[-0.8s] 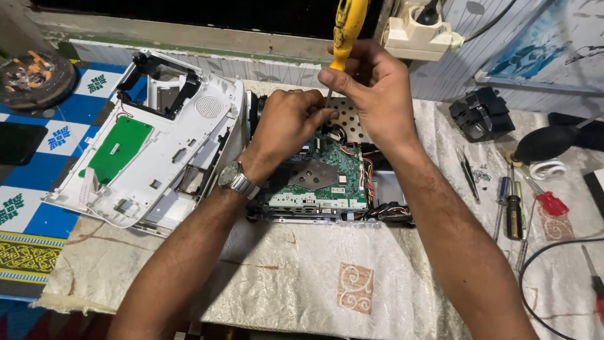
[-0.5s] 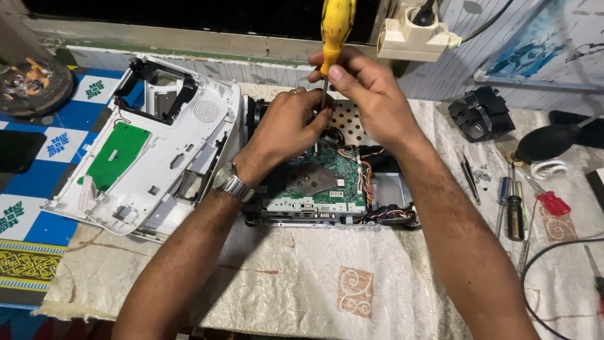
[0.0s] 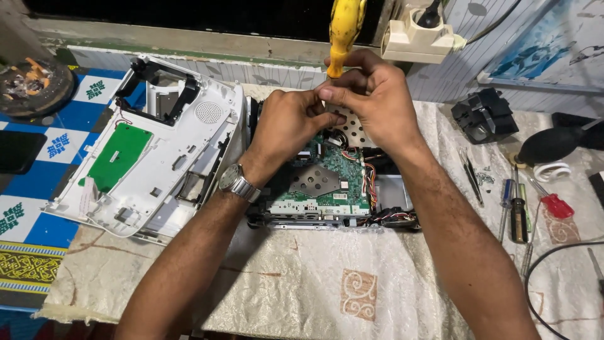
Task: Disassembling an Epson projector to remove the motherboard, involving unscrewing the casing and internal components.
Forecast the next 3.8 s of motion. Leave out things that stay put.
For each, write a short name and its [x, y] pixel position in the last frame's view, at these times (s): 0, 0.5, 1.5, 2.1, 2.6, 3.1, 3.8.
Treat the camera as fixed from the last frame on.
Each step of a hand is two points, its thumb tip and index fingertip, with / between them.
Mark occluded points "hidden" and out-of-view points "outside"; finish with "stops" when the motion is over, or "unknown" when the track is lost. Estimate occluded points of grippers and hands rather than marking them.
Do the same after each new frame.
yellow-handled screwdriver: [337, 62] [335, 62] [336, 62] [332, 61] [328, 61] [341, 52] [411, 27]
left hand: [342, 120]/[333, 108] [335, 124]/[330, 127] [332, 119]/[326, 119] [335, 119]/[330, 116] [318, 139]/[316, 135] [317, 140]/[314, 140] [308, 132]/[314, 130]
right hand: [323, 93]/[331, 64] [327, 90]/[316, 68] [318, 95]/[320, 84] [326, 95]/[323, 81] [322, 98]/[318, 82] [330, 92]/[323, 82] [384, 57]/[388, 24]

